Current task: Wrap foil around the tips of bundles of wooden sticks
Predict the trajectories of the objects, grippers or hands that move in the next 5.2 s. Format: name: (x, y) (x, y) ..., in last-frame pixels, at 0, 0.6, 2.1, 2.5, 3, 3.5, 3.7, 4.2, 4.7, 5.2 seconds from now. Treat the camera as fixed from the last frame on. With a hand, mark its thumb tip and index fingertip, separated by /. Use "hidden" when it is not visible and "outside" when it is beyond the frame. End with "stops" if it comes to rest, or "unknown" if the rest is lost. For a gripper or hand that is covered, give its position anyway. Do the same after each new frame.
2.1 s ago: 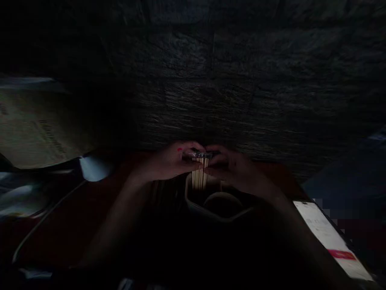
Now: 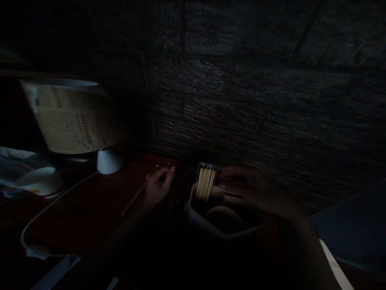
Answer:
left hand: (173, 169)/(170, 181) (194, 185)/(199, 174) (200, 197)/(212, 188) (200, 196)/(208, 192) (204, 196)/(208, 191) (197, 187)/(204, 179) (195, 179)/(202, 170) (196, 179)/(202, 169) (198, 175)/(200, 174) (201, 178)/(206, 170)
right hand: (220, 186)/(217, 174) (206, 191)/(202, 183) (203, 196)/(199, 181) (203, 196)/(199, 184) (204, 198)/(197, 184) (213, 190)/(208, 182) (213, 190)/(208, 179) (212, 189)/(209, 185) (208, 185)/(203, 181) (208, 182)/(202, 178)

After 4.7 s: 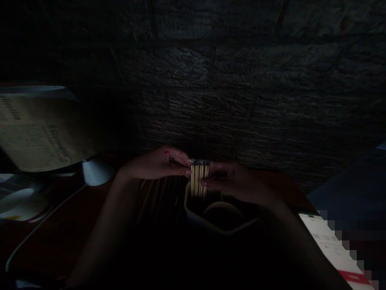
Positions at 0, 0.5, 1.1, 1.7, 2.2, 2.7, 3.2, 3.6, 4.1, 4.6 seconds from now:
left hand: (191, 174)/(194, 172) (195, 177)/(199, 168) (201, 177)/(202, 172) (205, 175)/(204, 175) stops
right hand: (202, 183)/(197, 180) (203, 180)/(196, 176) (206, 185)/(201, 181) (210, 180)/(206, 177) (209, 180)/(208, 174) (209, 180)/(208, 171) (208, 185)/(203, 169) (206, 184)/(202, 169) (206, 184)/(201, 171) (206, 185)/(200, 172)

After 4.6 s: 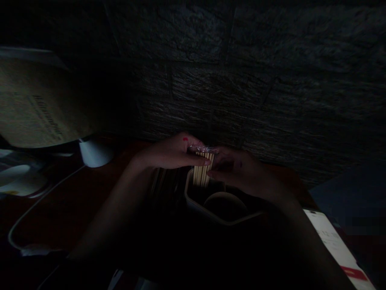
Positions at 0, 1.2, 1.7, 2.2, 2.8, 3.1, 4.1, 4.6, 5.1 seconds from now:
left hand: (208, 164)/(206, 164) (210, 165)/(207, 166) (208, 163)/(208, 162) (204, 166)/(211, 156) (201, 162)/(205, 154) (205, 162)/(206, 154) (205, 162)/(206, 161) stops

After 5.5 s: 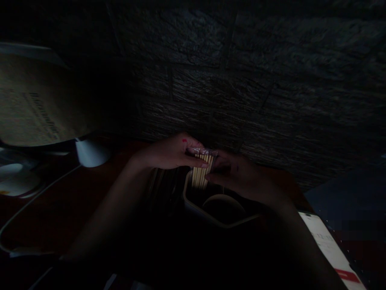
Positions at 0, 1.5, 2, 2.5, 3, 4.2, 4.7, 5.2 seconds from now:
right hand: (208, 177)/(203, 164) (207, 177)/(200, 163) (205, 176)/(201, 163) (207, 174)/(204, 170) (206, 171)/(205, 173) (206, 173)/(204, 172) (206, 174)/(205, 174) (210, 174)/(205, 170)

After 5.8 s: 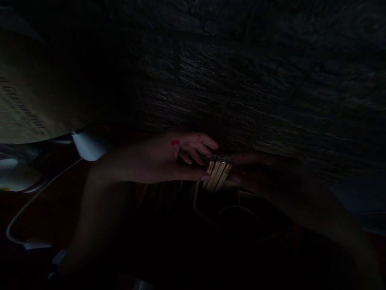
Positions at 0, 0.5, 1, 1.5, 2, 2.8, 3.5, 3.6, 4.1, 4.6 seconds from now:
right hand: (234, 176)/(227, 160) (243, 177)/(237, 157) (238, 180)/(228, 166) (231, 178)/(225, 165) (231, 178)/(227, 171) (227, 181)/(221, 168) (224, 179)/(218, 164) (223, 179)/(217, 164) (222, 182)/(217, 174) (226, 179)/(220, 171)

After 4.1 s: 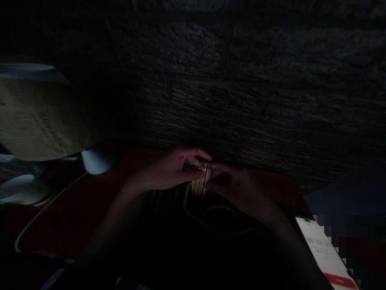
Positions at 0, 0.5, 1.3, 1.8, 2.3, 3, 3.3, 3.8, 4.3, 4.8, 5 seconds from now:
left hand: (207, 174)/(214, 162) (208, 175)/(214, 164) (197, 174)/(201, 167) (199, 175)/(203, 171) (203, 176)/(206, 172) (204, 175)/(206, 174) (208, 175)/(208, 177) (207, 174)/(205, 176) stops

